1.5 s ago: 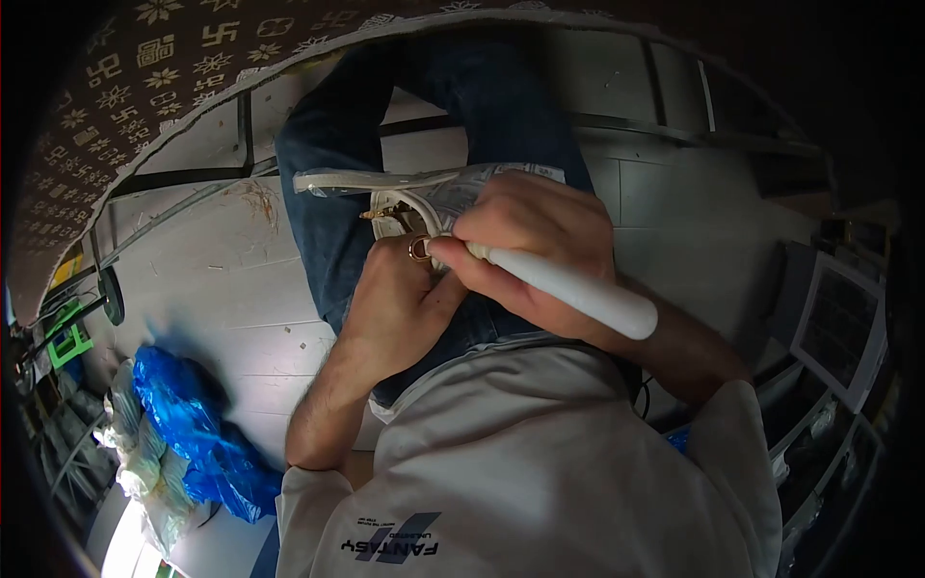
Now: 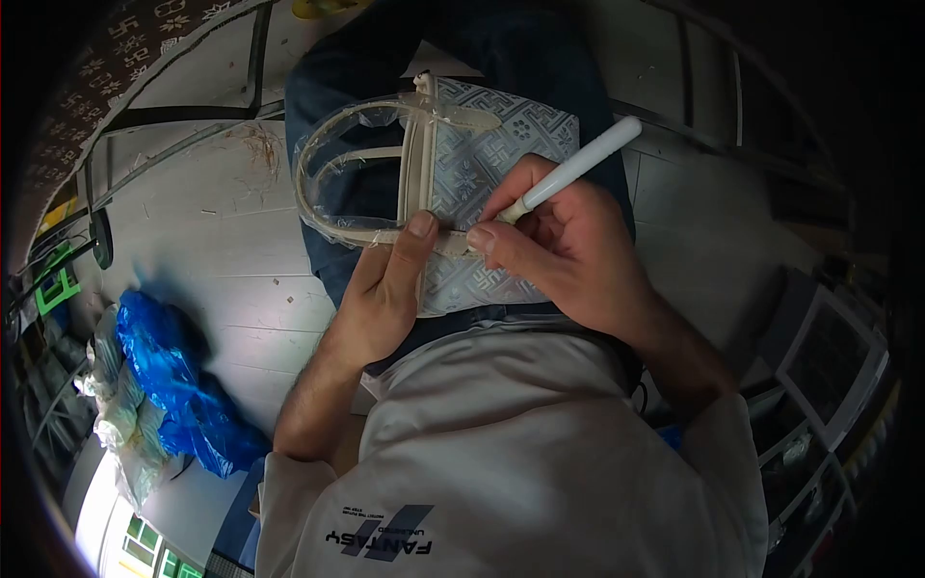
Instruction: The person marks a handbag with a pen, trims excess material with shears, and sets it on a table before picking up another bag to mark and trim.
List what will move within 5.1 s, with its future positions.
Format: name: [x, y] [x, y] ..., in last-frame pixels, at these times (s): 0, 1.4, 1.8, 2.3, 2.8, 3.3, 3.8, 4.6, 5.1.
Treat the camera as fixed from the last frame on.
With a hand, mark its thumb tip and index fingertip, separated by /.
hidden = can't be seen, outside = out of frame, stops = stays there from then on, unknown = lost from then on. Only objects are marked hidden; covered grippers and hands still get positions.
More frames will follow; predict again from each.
small grey patterned handbag with cream handles: [470, 181] [495, 219] [493, 225] [502, 229] [492, 231] [489, 229] [487, 227] [514, 236] [446, 246]
white marking pen: [567, 173] [685, 135] [647, 139] [637, 107] [650, 148] [615, 242] [627, 128] [633, 205] [535, 270]
left hand: [420, 211]/[464, 222] [430, 145]/[459, 140] [442, 136]/[463, 151] [455, 151]/[486, 179] [462, 158]/[482, 168] [447, 157]/[470, 164] [436, 154]/[458, 159] [424, 356]/[456, 246] [386, 201]/[457, 214]
right hand: [482, 241]/[489, 225] [639, 104]/[583, 48] [539, 168]/[546, 147] [542, 146]/[555, 149] [527, 172]/[554, 158] [510, 172]/[536, 166] [519, 163]/[523, 166] [536, 292]/[517, 131] [468, 298]/[447, 182]

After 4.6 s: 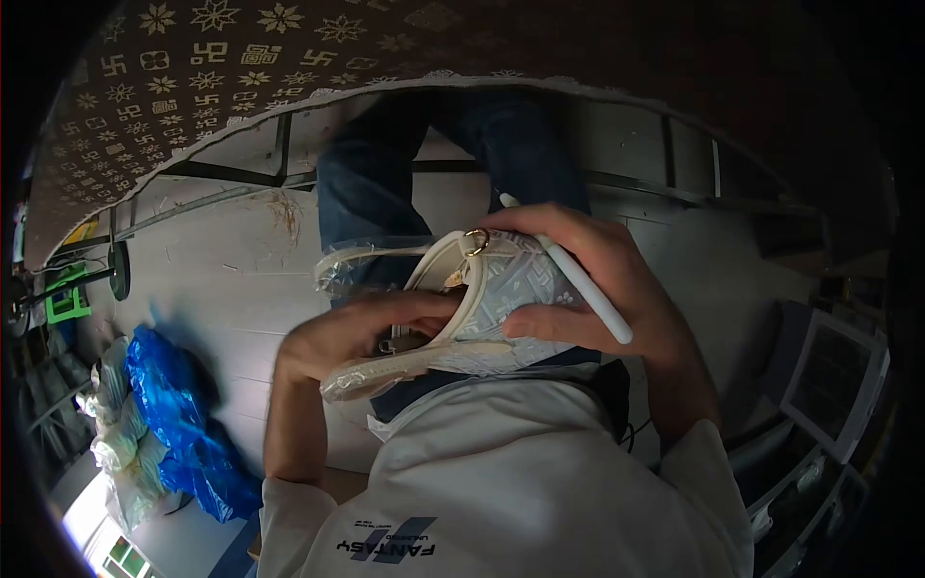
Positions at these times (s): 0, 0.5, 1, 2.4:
small grey patterned handbag with cream handles: [494, 296] [450, 304] [463, 287] [460, 289]
white marking pen: [569, 269] [508, 317] [540, 247] [543, 211]
left hand: [434, 380]/[457, 306] [413, 273]/[457, 283] [475, 289]/[479, 288] [488, 317]/[485, 306]
right hand: [508, 331]/[494, 228] [465, 341]/[450, 262] [493, 266]/[452, 221] [456, 280]/[468, 271]

